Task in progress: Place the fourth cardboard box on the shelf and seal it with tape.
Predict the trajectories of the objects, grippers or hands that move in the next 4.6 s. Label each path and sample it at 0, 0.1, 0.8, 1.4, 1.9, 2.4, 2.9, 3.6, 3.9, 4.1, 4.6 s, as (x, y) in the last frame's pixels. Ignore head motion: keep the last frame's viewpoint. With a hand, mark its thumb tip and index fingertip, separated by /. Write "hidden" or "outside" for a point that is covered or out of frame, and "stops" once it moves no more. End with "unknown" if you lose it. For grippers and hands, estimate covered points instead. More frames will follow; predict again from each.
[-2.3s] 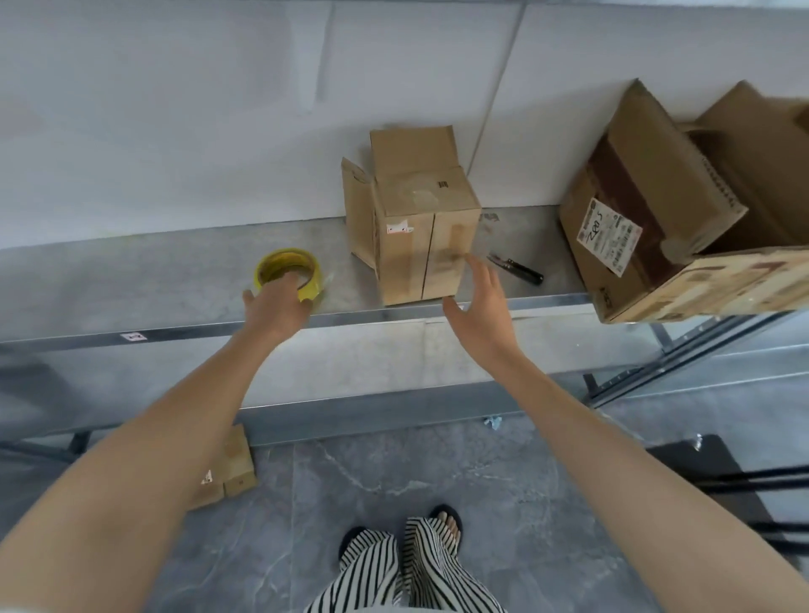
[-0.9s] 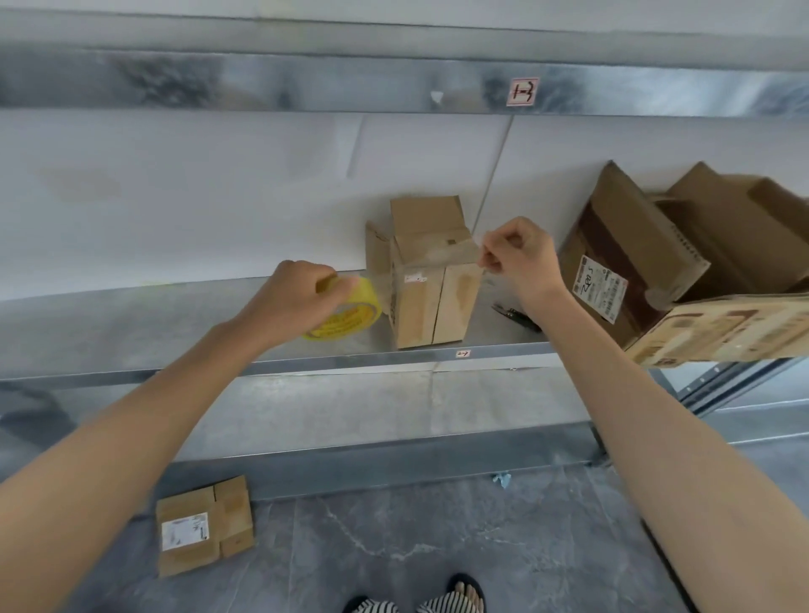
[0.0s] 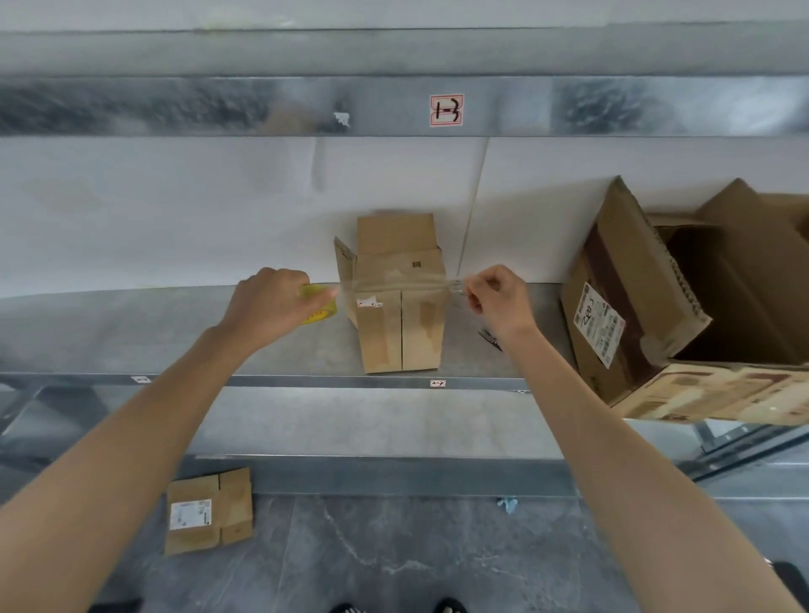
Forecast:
yellow tape roll: (316, 303) (324, 308) (334, 331) (333, 323) (314, 337) (312, 340) (319, 338) (311, 331) (262, 327) (273, 333) (274, 338)
black thread snips: (489, 337) (491, 338) (501, 343) (363, 257) (351, 259) (342, 361) (330, 336) (340, 262) (348, 246) (365, 238) (427, 259)
left hand: (335, 285)/(292, 308) (343, 293)/(308, 314) (344, 311)/(316, 338) (334, 322)/(328, 339) (331, 318)/(342, 324) (340, 331)/(342, 326) (344, 328)/(350, 324) (323, 322)/(328, 336) (287, 333)/(295, 297) (297, 351)/(300, 322) (353, 315)/(349, 323)
right hand: (471, 281)/(474, 288) (462, 287)/(464, 296) (507, 348)/(520, 343) (373, 262)/(374, 262) (360, 265)/(374, 254) (353, 357)/(350, 380) (347, 329)/(347, 354) (363, 262)/(378, 270) (370, 248)/(379, 261) (388, 240)/(389, 247) (432, 260)/(432, 266)

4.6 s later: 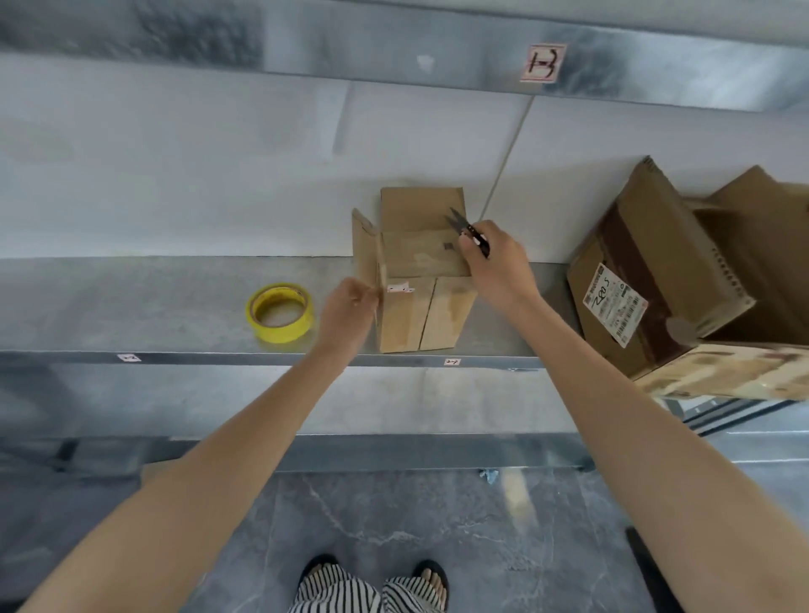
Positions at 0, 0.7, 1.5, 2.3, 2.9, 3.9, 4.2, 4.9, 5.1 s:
small printed cardboard box: (418, 276) (418, 276) (426, 275) (430, 286) (364, 337) (540, 311) (558, 311) (565, 306) (562, 304)
black thread snips: (470, 233) (462, 322) (459, 335) stops
left hand: (375, 291)/(373, 299) (350, 284)/(353, 273) (399, 243)/(398, 241) (420, 292)/(382, 239) (344, 376)/(323, 298) (463, 365)/(451, 301) (498, 363)/(484, 310) (462, 344)/(448, 304) (415, 341)/(401, 303)
right hand: (464, 235)/(462, 241) (465, 317)/(467, 319) (455, 234)/(445, 246) (436, 303)/(466, 247) (403, 321)/(440, 285) (609, 328)/(604, 293) (622, 330)/(618, 304) (602, 296)/(611, 270) (557, 298)/(570, 267)

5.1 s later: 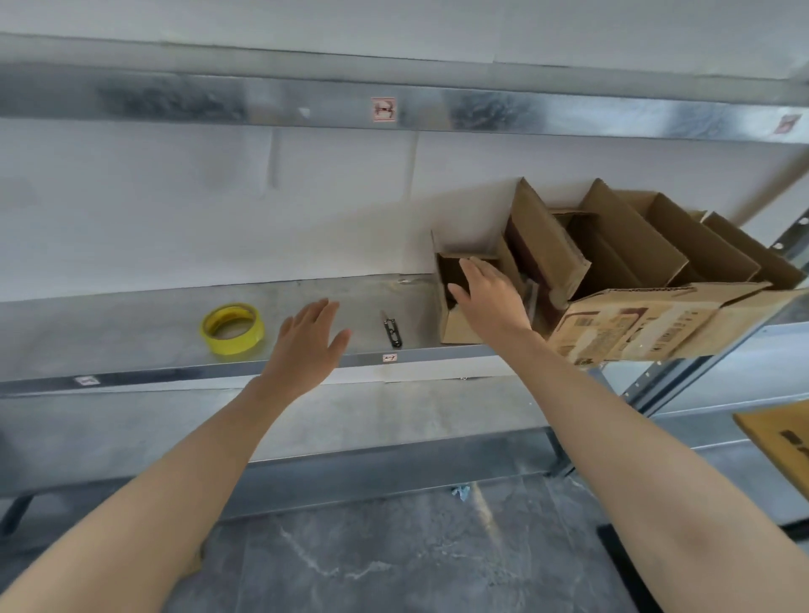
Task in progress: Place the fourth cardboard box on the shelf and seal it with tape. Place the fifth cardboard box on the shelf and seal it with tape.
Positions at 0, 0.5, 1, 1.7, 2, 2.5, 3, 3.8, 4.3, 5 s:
cardboard box with white shipping label: (123, 537) (123, 537) (123, 537) (123, 537) (123, 560) (122, 569) outside outside (287, 301) (323, 239)
left hand: (344, 328)/(333, 301) (24, 412)/(29, 385) outside (105, 605)/(95, 602) (114, 603)/(101, 598) (106, 612)/(93, 604) outside outside (225, 311)/(210, 288) (321, 275)/(255, 234)
right hand: (453, 282)/(463, 259) (109, 378)/(133, 345) (55, 492)/(78, 464) (175, 555)/(183, 532) (179, 549)/(183, 523) (193, 544)/(181, 528) (188, 570)/(179, 538) (256, 468)/(243, 401) (377, 304)/(371, 260) (362, 282)/(369, 245)

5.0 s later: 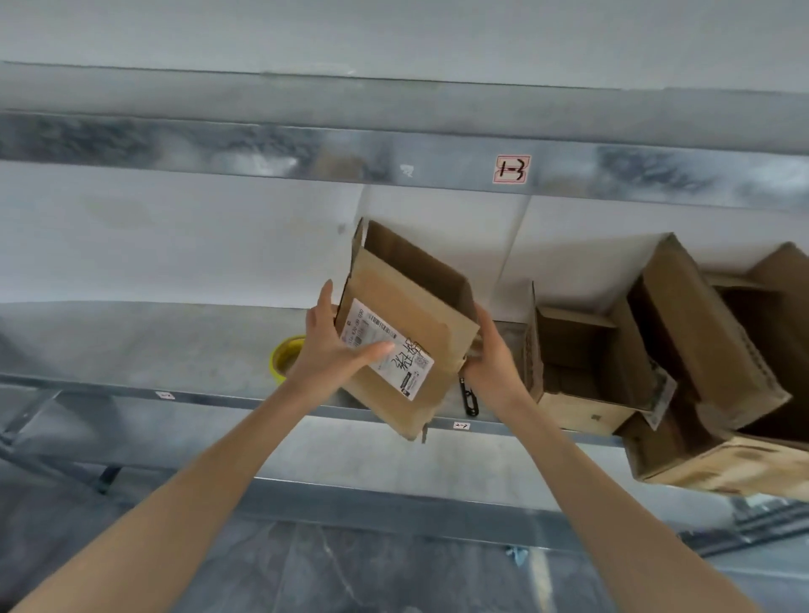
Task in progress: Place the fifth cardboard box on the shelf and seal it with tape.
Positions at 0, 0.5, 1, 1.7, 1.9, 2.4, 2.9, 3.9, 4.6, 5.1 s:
yellow tape roll: (292, 360) (292, 360) (292, 360) (292, 360) (292, 360) (292, 360) (292, 360) (297, 363) (321, 305) (367, 308)
cardboard box with white shipping label: (404, 329) (381, 338) (388, 330) (384, 338) (384, 339) (378, 345) (373, 349) (367, 362) (373, 362) (376, 361)
left hand: (397, 344)/(332, 278) (377, 344)/(327, 297) (385, 341)/(344, 300) (342, 311)/(349, 315) (346, 310)/(327, 275) (346, 304)/(355, 290) (356, 303)/(362, 291) (291, 389)/(296, 379) (323, 329)/(331, 312) (369, 310)/(367, 306)
right hand: (442, 347)/(457, 304) (453, 328)/(436, 330) (474, 300)/(468, 295) (439, 315)/(429, 320) (440, 318)/(467, 289) (435, 310)/(431, 293) (384, 307)/(381, 287) (368, 329)/(372, 311) (375, 322)/(376, 298) (400, 303)/(399, 310)

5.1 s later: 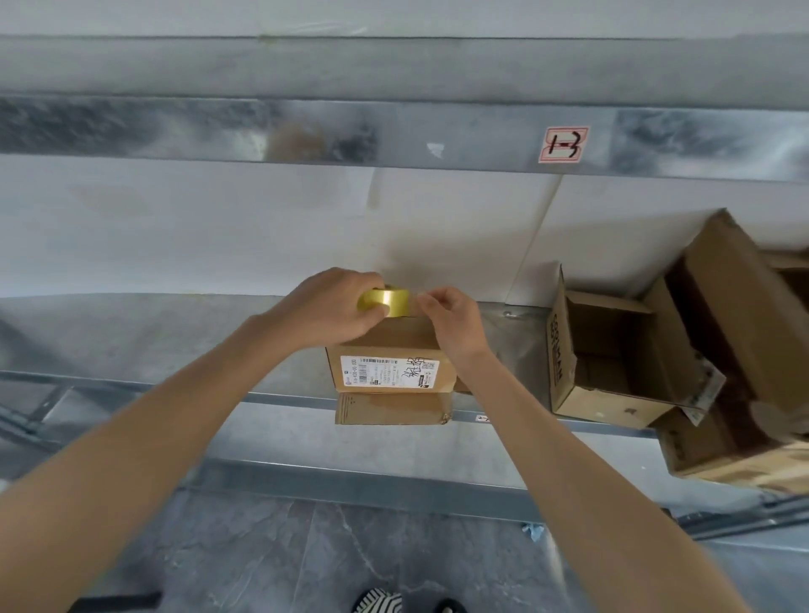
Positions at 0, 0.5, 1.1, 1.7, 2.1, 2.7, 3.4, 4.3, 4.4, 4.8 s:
yellow tape roll: (384, 302) (368, 286) (376, 298) (403, 289) (405, 287) (381, 285) (310, 343) (307, 351) (313, 352) (333, 359)
black thread snips: (494, 386) (494, 386) (494, 386) (494, 386) (494, 386) (494, 386) hidden (491, 371) (495, 371) (506, 357)
left hand: (386, 305)/(383, 299) (371, 264)/(340, 285) (404, 268)/(362, 282) (393, 256)/(370, 296) (399, 256)/(374, 292) (367, 242)/(357, 278) (325, 304)/(295, 336) (326, 318)/(295, 352) (326, 319)/(295, 352) (336, 323)/(307, 362)
right hand: (419, 294)/(418, 302) (441, 293)/(441, 296) (472, 302)/(469, 305) (476, 319)/(474, 323) (460, 330)/(470, 321) (377, 335)/(413, 286) (380, 338)/(408, 290) (482, 377)/(491, 353) (488, 376)/(503, 366) (500, 359)/(506, 374)

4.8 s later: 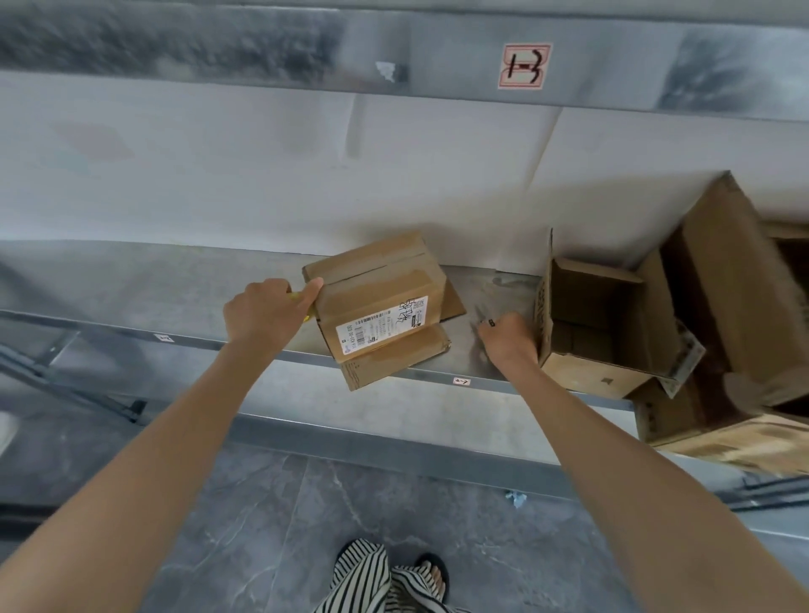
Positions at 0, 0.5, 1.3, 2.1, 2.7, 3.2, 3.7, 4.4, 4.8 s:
yellow tape roll: (301, 307) (326, 361) (334, 371) (334, 380) (330, 383) (335, 378) (337, 377) (313, 370) (335, 369)
black thread snips: (489, 322) (381, 250) (371, 258) (358, 362) (356, 358) (373, 357) (365, 292) (375, 284) (491, 333)
cardboard box with white shipping label: (378, 306) (402, 304) (395, 295) (378, 296) (378, 296) (378, 296) (390, 293) (401, 296) (407, 291)
left hand: (314, 276)/(284, 313) (340, 302)/(328, 342) (354, 332)/(360, 338) (351, 351)/(354, 351) (351, 355)/(350, 355) (352, 350)/(358, 351) (355, 347)/(360, 350) (332, 341)/(338, 344) (359, 339)/(363, 347)
right hand: (483, 324)/(487, 339) (384, 250)/(378, 257) (383, 261)/(383, 265) (371, 363)/(371, 368) (365, 353)/(363, 359) (381, 358)/(383, 374) (361, 305)/(385, 282) (358, 305)/(394, 281) (490, 333)/(502, 329)

